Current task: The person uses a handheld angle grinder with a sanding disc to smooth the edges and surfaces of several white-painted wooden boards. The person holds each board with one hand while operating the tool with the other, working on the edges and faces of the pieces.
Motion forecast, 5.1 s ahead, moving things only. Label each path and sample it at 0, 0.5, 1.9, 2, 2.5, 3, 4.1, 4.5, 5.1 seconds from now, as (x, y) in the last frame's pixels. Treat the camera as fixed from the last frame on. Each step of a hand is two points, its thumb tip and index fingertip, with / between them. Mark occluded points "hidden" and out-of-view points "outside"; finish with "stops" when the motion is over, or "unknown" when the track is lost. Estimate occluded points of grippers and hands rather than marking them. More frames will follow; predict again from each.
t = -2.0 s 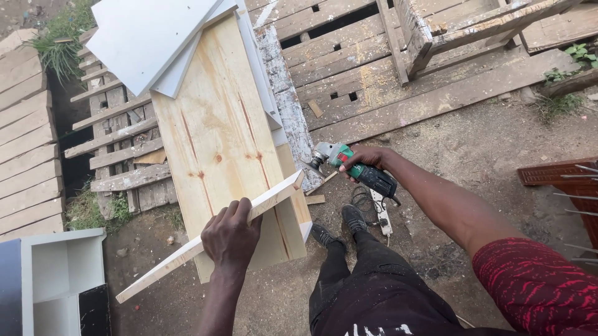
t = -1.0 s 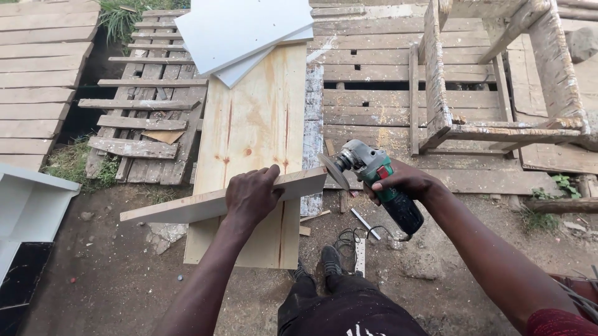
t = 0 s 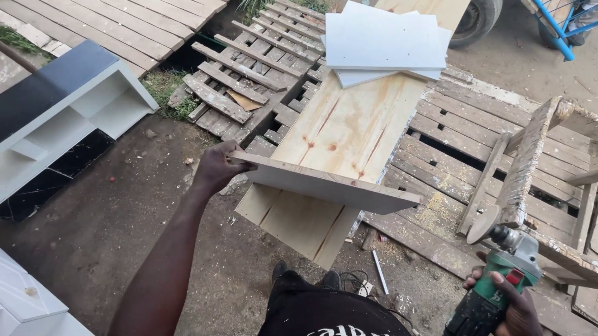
green and black angle grinder: (502, 278) (467, 243) (258, 179) (270, 179) (251, 177) (249, 177) (290, 180) (307, 179) (341, 178)
white board with two round hinge holes: (322, 185) (321, 185) (303, 162) (299, 159) (310, 164) (307, 164) (295, 166) (297, 166) (301, 169)
left hand: (257, 166)/(240, 160) (255, 174)/(237, 168) (260, 185)/(263, 178) (257, 182)/(262, 171) (259, 188)/(259, 187) (255, 189)/(256, 188) (254, 187)/(260, 175) stops
right hand: (494, 276)/(482, 256) (465, 237)/(460, 226) (241, 205)/(265, 179) (249, 206)/(275, 179) (230, 204)/(256, 175) (230, 204)/(255, 176) (267, 206)/(295, 183) (283, 201)/(312, 181) (313, 199)/(342, 178)

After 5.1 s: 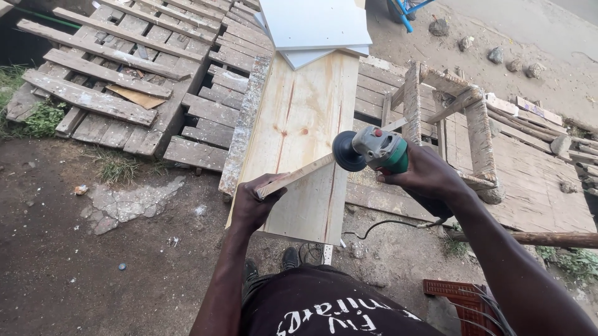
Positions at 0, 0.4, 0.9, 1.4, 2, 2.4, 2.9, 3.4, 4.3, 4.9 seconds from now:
green and black angle grinder: (391, 155) (403, 151) (419, 146) (434, 138) (466, 129) (450, 137) (433, 139) (404, 150) (324, 177) (318, 178)
white board with two round hinge holes: (333, 158) (337, 157) (339, 157) (336, 159) (334, 159) (332, 162) (326, 167) (325, 168) (341, 153) (339, 151)
left hand: (285, 189)/(288, 178) (288, 192)/(290, 181) (288, 193)/(289, 182) (290, 194)/(289, 186) (290, 193)/(286, 179) (288, 195)/(285, 180) (293, 196)/(290, 187) (293, 194)/(293, 184) (280, 191)/(280, 184) (276, 192)/(278, 186)
right hand: (372, 181)/(384, 155) (388, 175)/(399, 149) (403, 169)/(414, 147) (416, 158)/(426, 140) (450, 140)/(455, 124) (435, 153)/(435, 143) (417, 158)/(423, 143) (388, 174)/(393, 152) (312, 214)/(313, 176) (313, 209)/(311, 170)

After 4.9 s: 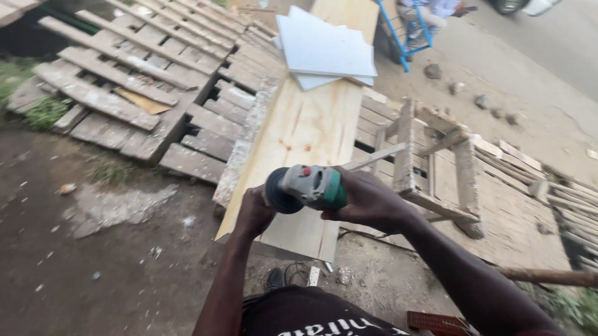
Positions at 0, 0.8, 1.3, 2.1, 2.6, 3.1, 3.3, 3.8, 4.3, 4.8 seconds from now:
green and black angle grinder: (324, 189) (423, 168) (460, 176) (320, 178) (300, 185) (355, 145) (375, 132) (412, 131) (404, 163) (313, 196)
white board with two round hinge holes: (341, 168) (335, 180) (339, 180) (316, 168) (317, 166) (305, 176) (310, 175) (313, 170) (317, 174) (324, 168)
left hand: (277, 202)/(279, 197) (291, 206)/(291, 193) (294, 206)/(292, 195) (272, 199)/(270, 188) (274, 198)/(274, 188) (275, 196)/(271, 189) (276, 197)/(273, 192) (277, 196)/(274, 194) (279, 199)/(279, 188) (278, 196)/(281, 190)
right hand: (317, 217)/(317, 180) (412, 187)/(415, 169) (444, 179)/(444, 177) (312, 200)/(319, 171) (296, 208)/(302, 173) (341, 164)/(354, 145) (359, 150)/(370, 137) (395, 139)/(401, 134) (377, 177)/(392, 165) (308, 220)/(312, 178)

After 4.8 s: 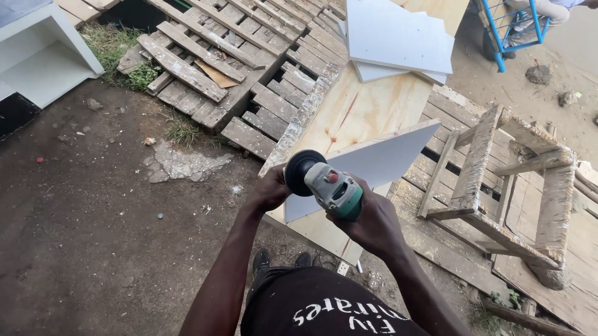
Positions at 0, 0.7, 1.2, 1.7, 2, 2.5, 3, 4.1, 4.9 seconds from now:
green and black angle grinder: (340, 195) (395, 179) (461, 159) (491, 162) (460, 208) (472, 229) (445, 241) (374, 241) (422, 207)
white board with two round hinge holes: (363, 168) (353, 176) (355, 176) (361, 173) (363, 173) (358, 124) (354, 160) stops
left hand: (309, 187)/(313, 181) (308, 191)/(315, 176) (309, 191)/(309, 169) (311, 196)/(310, 175) (314, 192)/(311, 184) (315, 166)/(309, 156) (307, 210)/(329, 183) (310, 206)/(321, 182) (308, 210)/(323, 184)
right hand: (330, 218)/(344, 176) (376, 195)/(399, 169) (438, 171)/(452, 157) (470, 164)/(476, 165) (441, 212)/(445, 213) (452, 231)/(461, 234) (415, 258)/(433, 244) (363, 265)/(375, 239) (402, 226)/(421, 203)

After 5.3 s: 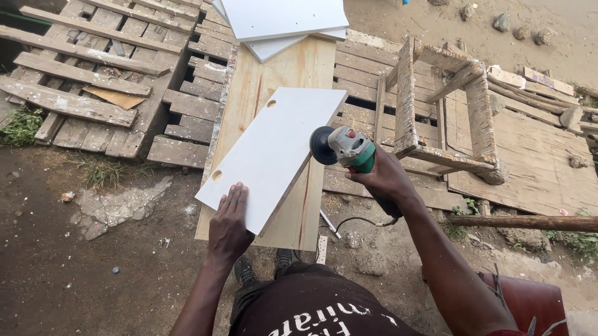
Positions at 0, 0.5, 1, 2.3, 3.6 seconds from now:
green and black angle grinder: (359, 155) (381, 116) (392, 107) (324, 204) (307, 241)
right hand: (344, 178)/(358, 155) (360, 135)/(372, 123) (373, 118)/(383, 111) (306, 235)/(319, 208) (298, 268)/(304, 228)

